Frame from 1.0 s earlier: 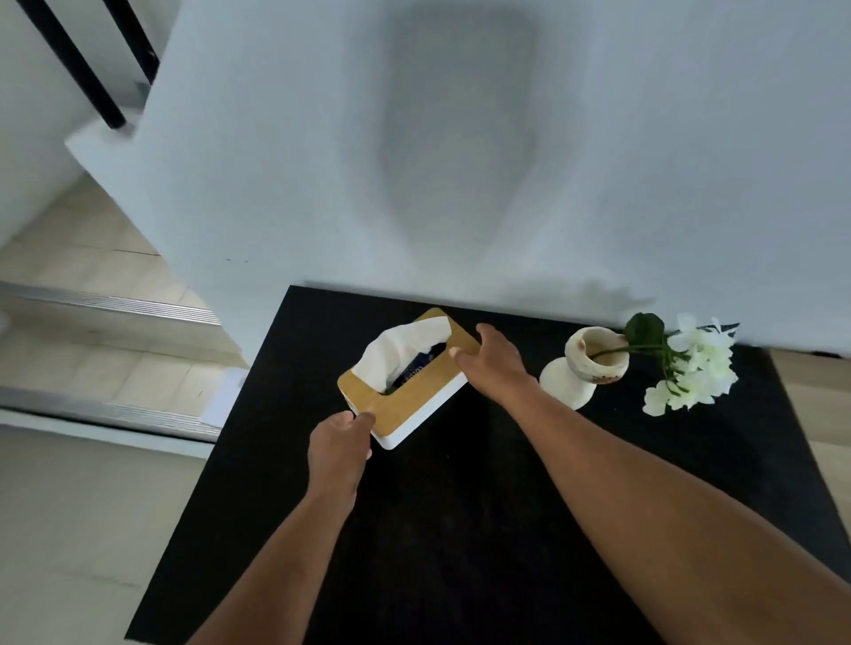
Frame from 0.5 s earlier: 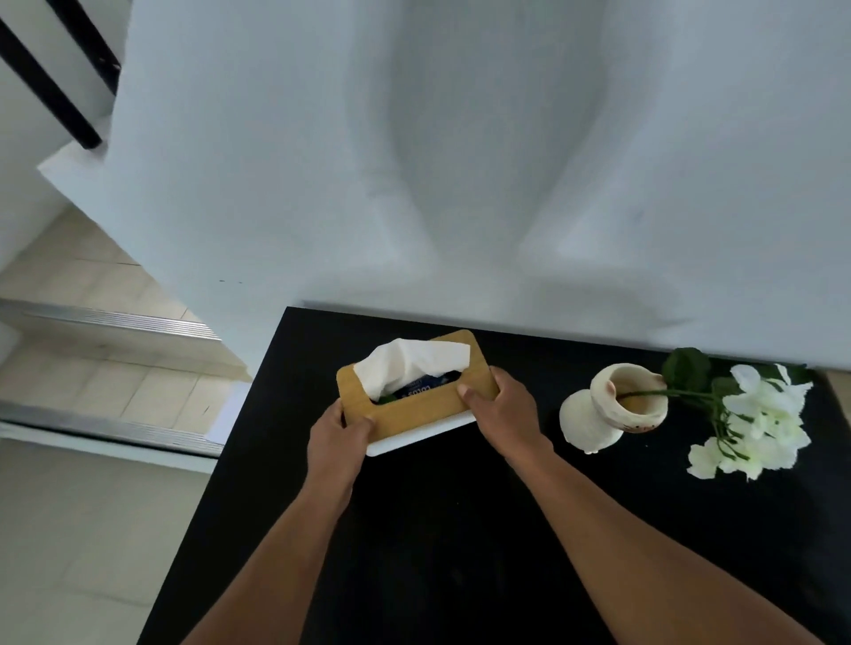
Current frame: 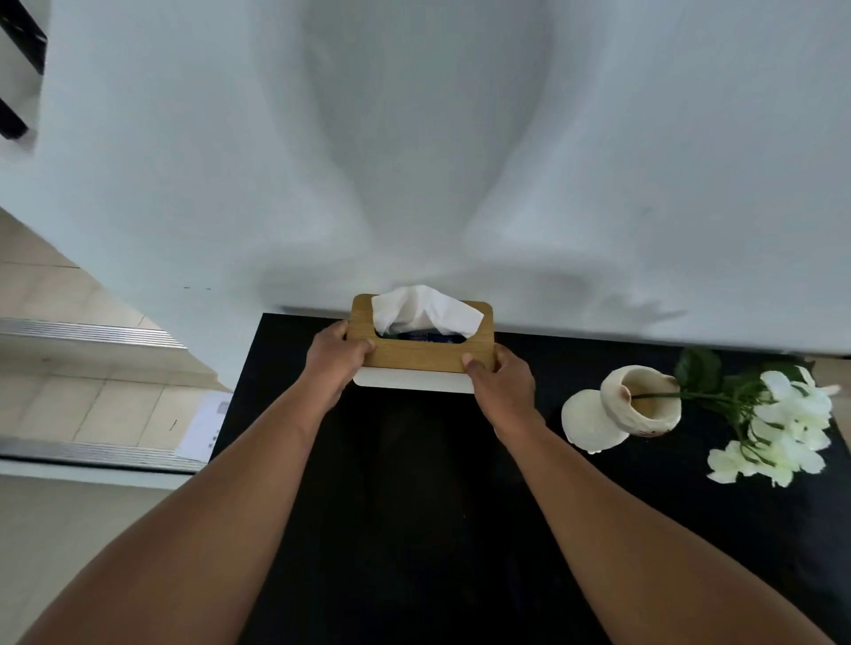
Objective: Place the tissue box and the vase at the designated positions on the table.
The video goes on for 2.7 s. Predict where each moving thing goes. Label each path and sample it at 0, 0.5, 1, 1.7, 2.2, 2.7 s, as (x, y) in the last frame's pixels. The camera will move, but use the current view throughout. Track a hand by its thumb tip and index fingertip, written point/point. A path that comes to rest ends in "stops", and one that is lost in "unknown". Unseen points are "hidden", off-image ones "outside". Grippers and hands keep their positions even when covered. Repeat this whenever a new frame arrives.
cream vase with white flowers: (621, 410) (621, 410) (621, 410) (617, 397) (615, 335) (612, 344)
left hand: (371, 344)/(372, 333) (360, 356)/(343, 344) (508, 501)/(515, 495) (596, 430)/(593, 392) (598, 372)/(599, 344) (592, 398)/(575, 367)
right hand: (467, 357)/(476, 353) (472, 363)/(503, 356) (627, 505)/(631, 494) (627, 450)/(657, 452) (610, 385)/(615, 371) (628, 403)/(627, 386)

